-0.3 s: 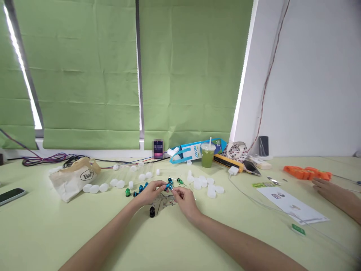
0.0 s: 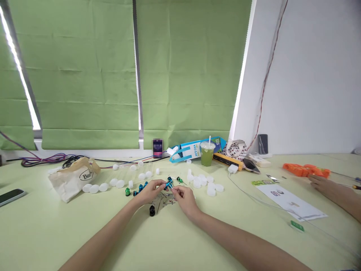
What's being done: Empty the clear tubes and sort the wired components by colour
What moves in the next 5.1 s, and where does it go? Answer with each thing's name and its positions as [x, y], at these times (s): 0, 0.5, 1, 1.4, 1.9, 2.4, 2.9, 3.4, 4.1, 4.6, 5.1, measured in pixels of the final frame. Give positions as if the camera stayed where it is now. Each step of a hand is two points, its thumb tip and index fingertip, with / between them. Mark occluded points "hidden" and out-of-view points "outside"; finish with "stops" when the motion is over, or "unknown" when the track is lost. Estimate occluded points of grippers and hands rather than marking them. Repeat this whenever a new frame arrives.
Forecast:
left hand: [167, 185]/[171, 188] [168, 186]/[171, 186] [168, 188]/[169, 189] [168, 189]/[169, 191] [168, 190]/[170, 191] [169, 191]/[171, 191] [169, 192]/[171, 190] [170, 193]/[171, 191] [168, 189]/[171, 188] stops
right hand: [173, 189]/[170, 192] [173, 190]/[171, 194] [173, 190]/[171, 195] [174, 192]/[173, 197] [175, 193]/[175, 197] [175, 194]/[177, 197] [174, 194]/[177, 197] [172, 195]/[178, 196] [172, 190]/[172, 196] [170, 193]/[173, 196] [171, 194]/[176, 196]

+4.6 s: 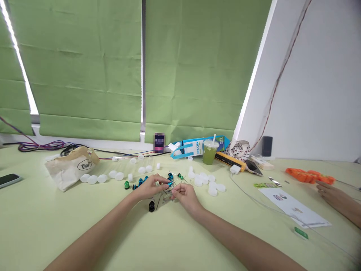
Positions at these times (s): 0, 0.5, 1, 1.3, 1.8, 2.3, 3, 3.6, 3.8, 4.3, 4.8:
blue wired component: [170, 184] [171, 185] [170, 184] [171, 185] [172, 186] [171, 186] [167, 186] [153, 171] [133, 176] [124, 199] [132, 191]
left hand: [169, 186]/[172, 184] [170, 187]/[173, 183] [169, 186]/[173, 183] [170, 186]/[173, 182] [170, 187]/[173, 183] [170, 188]/[174, 184] [166, 185]/[174, 183] [153, 171]/[156, 169] [133, 178]/[136, 177] [128, 201]/[128, 198] [142, 187]/[143, 181]
right hand: [171, 190]/[174, 193] [172, 190]/[176, 193] [172, 188]/[173, 192] [171, 190]/[173, 193] [171, 192]/[174, 192] [171, 193]/[174, 191] [170, 193]/[170, 189] [173, 188]/[174, 185] [172, 188]/[175, 185] [170, 190]/[172, 190] [178, 185]/[178, 187]

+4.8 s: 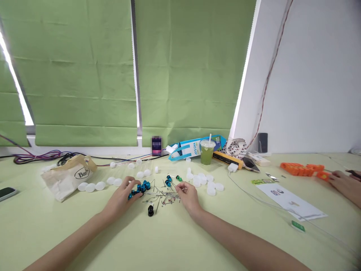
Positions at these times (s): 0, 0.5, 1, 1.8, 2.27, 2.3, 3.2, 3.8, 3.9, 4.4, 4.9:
left hand: [140, 192]/[141, 186] [167, 186]/[172, 186] [164, 182]/[164, 180] [166, 183]/[171, 181] [167, 184]/[172, 182] [167, 184]/[172, 182] [166, 184]/[172, 182] [167, 184]/[171, 182] [167, 185]/[171, 183] [166, 187]/[172, 185] [167, 188]/[173, 187]
right hand: [176, 187]/[176, 189] [177, 185]/[177, 191] [175, 186]/[174, 190] [174, 188]/[172, 190] [173, 188]/[172, 190] [173, 187]/[172, 190] [173, 188]/[172, 191] [173, 188]/[172, 191] [172, 188]/[171, 192] [173, 190]/[171, 194] [176, 192]/[173, 196]

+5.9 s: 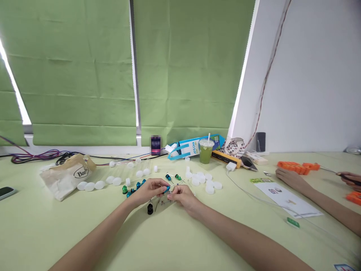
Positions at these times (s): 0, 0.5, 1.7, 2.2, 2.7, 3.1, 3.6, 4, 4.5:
right hand: [168, 196]/[175, 196] [168, 197]/[169, 199] [168, 196]/[170, 195] [166, 197]/[169, 196] [166, 197]/[170, 195] [166, 196]/[172, 197] [166, 196]/[173, 196] [166, 194]/[169, 194] [168, 196]/[167, 192]

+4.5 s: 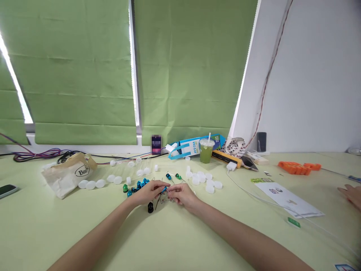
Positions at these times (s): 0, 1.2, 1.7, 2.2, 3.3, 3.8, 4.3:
blue wired component: [165, 190] [148, 182] [149, 183] hidden hidden hidden hidden
blue wired component: [169, 176] [169, 176] [169, 176] [169, 176] [162, 185] stops
left hand: [166, 188]/[171, 188] [154, 183]/[154, 182] [153, 183]/[154, 181] [167, 178]/[171, 177] [165, 186]/[163, 186] [164, 188]/[163, 186] [163, 189]/[162, 188]
right hand: [168, 195]/[167, 191] [169, 194]/[168, 195] [168, 192]/[169, 194] [167, 197]/[168, 200] [169, 188]/[168, 191] stops

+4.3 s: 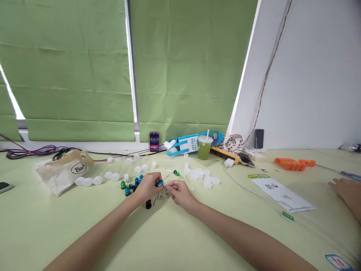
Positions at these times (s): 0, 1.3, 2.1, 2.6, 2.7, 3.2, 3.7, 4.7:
left hand: [161, 185]/[161, 184] [164, 188]/[164, 185] stops

